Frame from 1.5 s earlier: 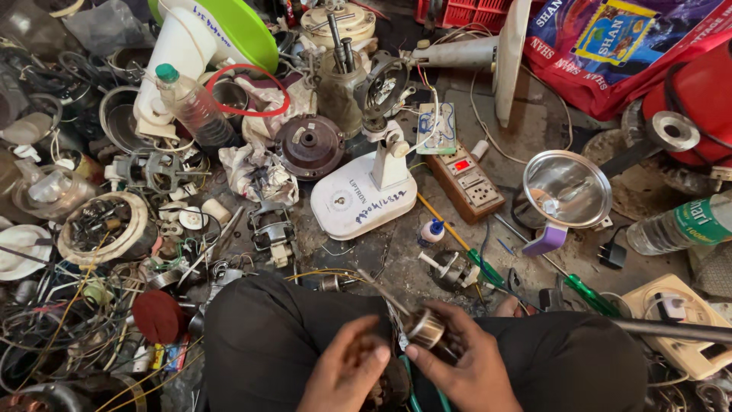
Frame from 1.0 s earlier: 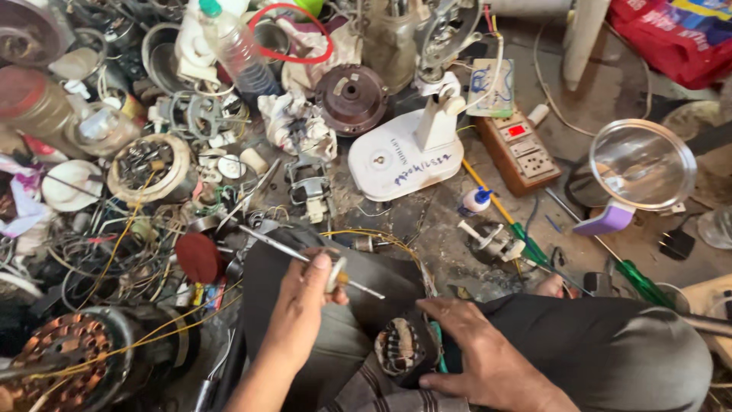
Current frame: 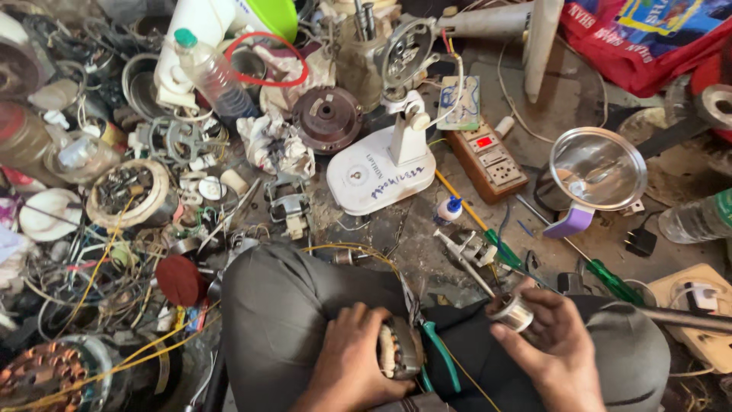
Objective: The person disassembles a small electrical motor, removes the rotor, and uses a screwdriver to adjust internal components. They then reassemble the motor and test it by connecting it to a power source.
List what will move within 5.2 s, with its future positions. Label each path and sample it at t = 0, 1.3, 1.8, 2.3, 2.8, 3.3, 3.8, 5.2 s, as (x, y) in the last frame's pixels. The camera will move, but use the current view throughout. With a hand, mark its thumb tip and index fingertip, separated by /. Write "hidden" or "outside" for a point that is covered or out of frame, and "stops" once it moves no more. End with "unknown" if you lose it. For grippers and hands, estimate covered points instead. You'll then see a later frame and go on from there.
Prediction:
metal rotor with shaft: (511, 312) (415, 262) (426, 251) (437, 240) (446, 244) hidden hidden (438, 81)
motor stator with copper windings: (399, 348) (397, 250) (425, 244) (420, 229) (419, 227) (457, 209) (469, 129) (412, 62)
white fan base with motor bracket: (381, 171) (381, 171) (381, 171) (381, 171) (381, 171) (381, 171) (381, 171) (363, 154)
left hand: (407, 379)/(386, 307) (356, 233)/(385, 220) (376, 214)/(391, 219) (370, 211)/(407, 203) (374, 206)/(409, 201) (413, 175)/(429, 188) (359, 14)/(367, 14) (371, 28)/(394, 33)
right hand: (503, 331)/(525, 292) (443, 292)/(458, 252) (463, 246)/(451, 219) (467, 228)/(461, 205) (452, 244)/(445, 251) (463, 223)/(450, 207) (491, 142)/(484, 112) (417, 87)/(437, 51)

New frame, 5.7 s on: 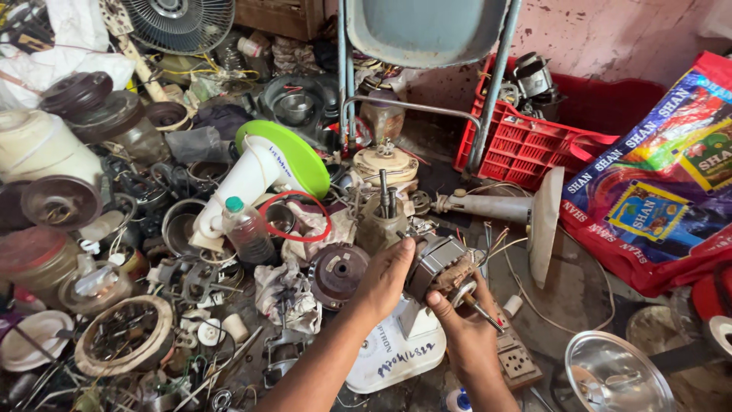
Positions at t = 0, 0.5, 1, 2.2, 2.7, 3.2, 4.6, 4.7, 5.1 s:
left hand: (412, 242)/(434, 250) (446, 280)/(428, 238) (443, 273)/(429, 233) (410, 241)/(432, 255) (413, 242)/(438, 246) (407, 241)/(431, 243) (413, 240)/(434, 243) (413, 240)/(434, 243) (446, 281)/(436, 243)
right hand: (432, 296)/(461, 266) (438, 292)/(468, 259) (457, 302)/(476, 280) (439, 294)/(467, 262) (438, 294)/(464, 269) (442, 317)/(436, 275) (428, 303)/(486, 253) stops

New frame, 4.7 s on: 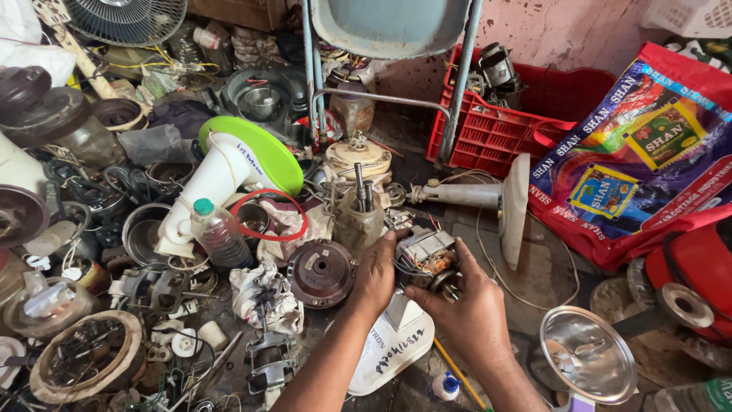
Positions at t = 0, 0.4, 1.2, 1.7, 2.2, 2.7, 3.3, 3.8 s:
metal rotor with shaft: (444, 280) (444, 281) (439, 278) (440, 272) (443, 275) (420, 269) (352, 257) (358, 257)
motor stator with copper windings: (424, 256) (424, 255) (423, 253) (423, 251) (424, 252) (402, 245) (350, 250) (357, 250)
white fan base with motor bracket: (387, 348) (387, 347) (387, 342) (387, 342) (385, 344) (372, 352) (373, 393) (361, 386)
left hand: (388, 232)/(410, 233) (424, 270)/(412, 233) (419, 263)/(406, 227) (423, 259)/(408, 227) (427, 262)/(412, 230) (403, 245)/(390, 226) (325, 229)/(342, 236) (331, 228)/(344, 237)
right hand: (407, 293)/(462, 237) (407, 294)/(462, 237) (438, 301)/(464, 275) (434, 284)/(448, 276) (437, 281)/(441, 288) (466, 274)/(459, 275) (348, 297)/(362, 250) (359, 279)/(367, 263)

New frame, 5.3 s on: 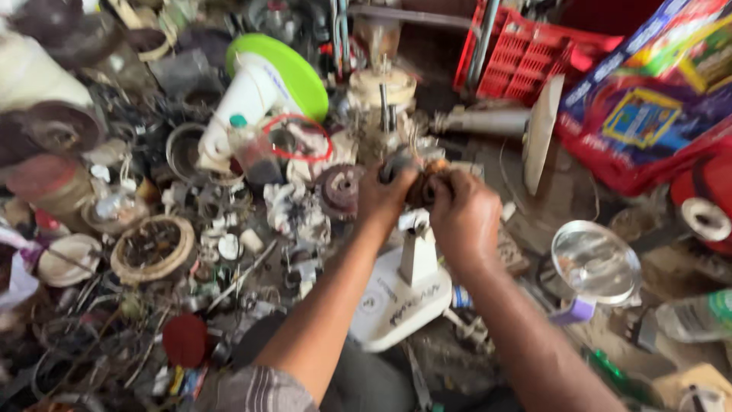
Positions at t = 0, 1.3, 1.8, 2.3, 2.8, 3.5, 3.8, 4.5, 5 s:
metal rotor with shaft: (430, 187) (429, 199) (419, 201) (426, 196) (420, 195) (422, 191) (420, 191) (412, 192) (417, 196)
white fan base with motor bracket: (399, 298) (370, 268) (370, 268) (379, 268) (386, 265) (378, 266) (372, 256) (387, 253) (400, 253)
left hand: (411, 168)/(407, 165) (424, 182)/(407, 159) (410, 187)/(391, 159) (413, 188)/(393, 158) (405, 180)/(393, 155) (408, 182)/(392, 155) (394, 174)/(392, 152) (416, 203)/(394, 150) (415, 203)/(397, 152)
right hand: (439, 179)/(442, 177) (433, 202)/(439, 198) (435, 213)/(445, 228) (433, 206)/(441, 219) (428, 207)/(438, 214) (393, 218)/(447, 156) (391, 198)/(434, 143) (458, 146)/(426, 144) (445, 141)/(416, 146)

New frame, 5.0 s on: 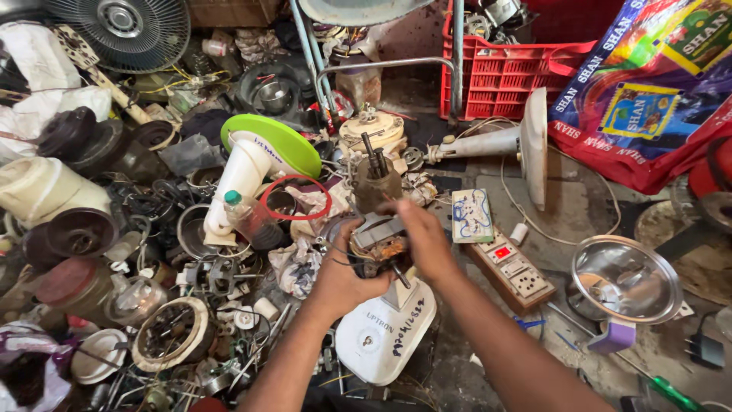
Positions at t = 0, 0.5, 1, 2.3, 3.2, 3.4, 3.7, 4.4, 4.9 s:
white fan base with motor bracket: (384, 331) (382, 334) (377, 347) (371, 346) (370, 339) (366, 339) (361, 348) (367, 347) (361, 351)
motor end cover with white gearbox: (505, 373) (505, 373) (505, 373) (505, 373) (505, 373) (505, 373) (505, 373) (505, 373) (501, 293)
left hand: (392, 273)/(367, 223) (390, 269)/(363, 223) (407, 276)/(345, 210) (388, 273)/(378, 227) (387, 262)/(370, 228) (384, 261)/(373, 225) (375, 259)/(370, 231) (393, 268)/(370, 230) (385, 271)/(367, 230)
right hand: (411, 205)/(388, 211) (428, 282)/(427, 277) (407, 268)/(421, 275) (411, 258)/(415, 268) (414, 258)/(414, 276) (410, 263)/(417, 265) (413, 259)/(421, 275) (496, 404)/(503, 345) (500, 323)/(493, 286)

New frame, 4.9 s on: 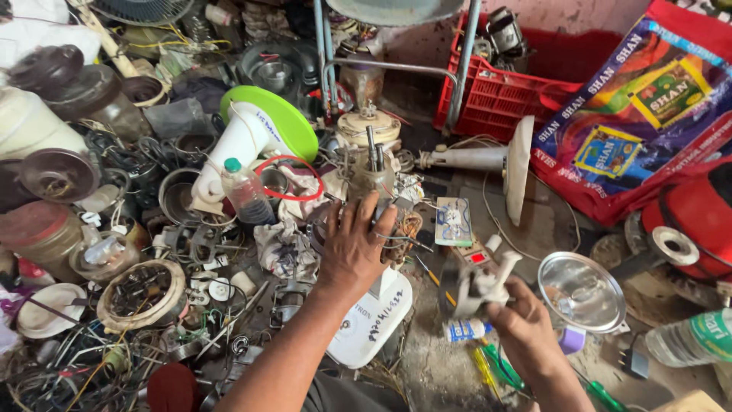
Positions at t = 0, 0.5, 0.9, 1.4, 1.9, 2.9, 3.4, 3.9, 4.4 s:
motor stator with copper windings: (396, 232) (397, 227) (397, 229) (398, 230) (389, 230) (405, 219) (403, 220) stops
white fan base with motor bracket: (369, 317) (371, 316) (372, 320) (372, 319) (364, 322) (341, 310) (346, 313) (353, 317) (360, 321)
motor end cover with white gearbox: (485, 287) (449, 246) (444, 249) (467, 233) (439, 217) (471, 239) (455, 219) (460, 221) (442, 243)
left hand: (397, 248)/(393, 205) (396, 264)/(391, 201) (392, 261)/(393, 201) (393, 260)/(395, 203) (397, 264)/(394, 206) (413, 249)/(413, 211) (406, 221)/(410, 187) (403, 224)/(417, 200) (411, 259)/(410, 231)
right hand: (494, 307)/(488, 276) (460, 266)/(465, 238) (444, 274)/(468, 244) (462, 266)/(506, 217) (449, 223)/(467, 185) (510, 244)/(493, 229) (477, 240)/(479, 219) (455, 255)/(501, 211) (453, 274)/(471, 218)

